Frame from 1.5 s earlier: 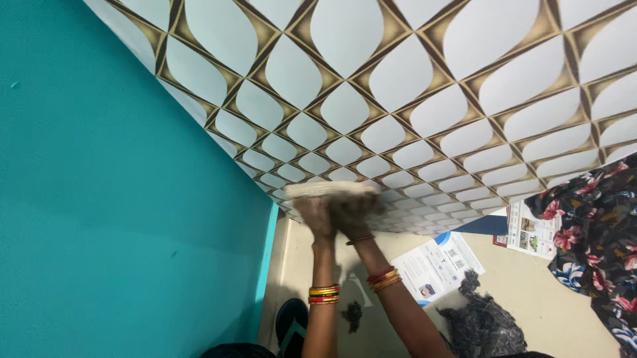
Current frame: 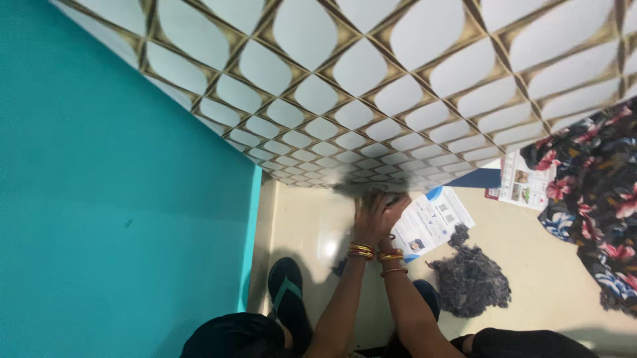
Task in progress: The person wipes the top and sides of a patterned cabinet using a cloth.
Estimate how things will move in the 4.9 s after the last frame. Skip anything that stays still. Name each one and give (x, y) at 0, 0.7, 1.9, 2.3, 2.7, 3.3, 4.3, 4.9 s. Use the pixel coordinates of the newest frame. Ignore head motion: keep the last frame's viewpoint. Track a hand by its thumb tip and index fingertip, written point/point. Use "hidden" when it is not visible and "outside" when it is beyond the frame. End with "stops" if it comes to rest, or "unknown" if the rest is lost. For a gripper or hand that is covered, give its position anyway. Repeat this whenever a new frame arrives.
beige woven cloth: (372, 191) (274, 162) (226, 80) outside (502, 122) (390, 195) (305, 145) (488, 46)
left hand: (394, 212)/(393, 194) (300, 169)/(278, 165) (261, 74)/(221, 63) (394, 30)/outside (507, 154)/(517, 130) (395, 210)/(395, 191) (301, 147)/(288, 141) (476, 69)/(479, 30)
right hand: (371, 195)/(380, 188) (281, 177)/(286, 162) (159, 116)/(117, 85) (438, 34)/outside (447, 122)/(490, 112) (390, 201)/(402, 196) (322, 161)/(325, 146) (500, 77)/(538, 54)

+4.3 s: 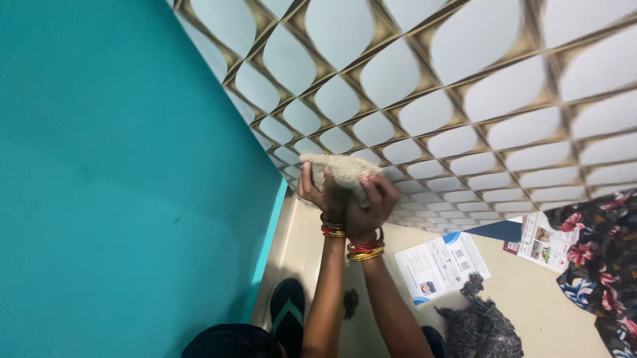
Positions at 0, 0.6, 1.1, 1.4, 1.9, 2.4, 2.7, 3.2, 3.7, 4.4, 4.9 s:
beige woven cloth: (339, 173) (546, 115) (599, 6) hidden hidden hidden hidden hidden hidden hidden hidden
left hand: (333, 174)/(322, 166) (528, 132)/(539, 100) (550, 76)/(571, 64) outside unknown
right hand: (354, 190)/(361, 177) (555, 144)/(599, 131) (602, 52)/outside unknown

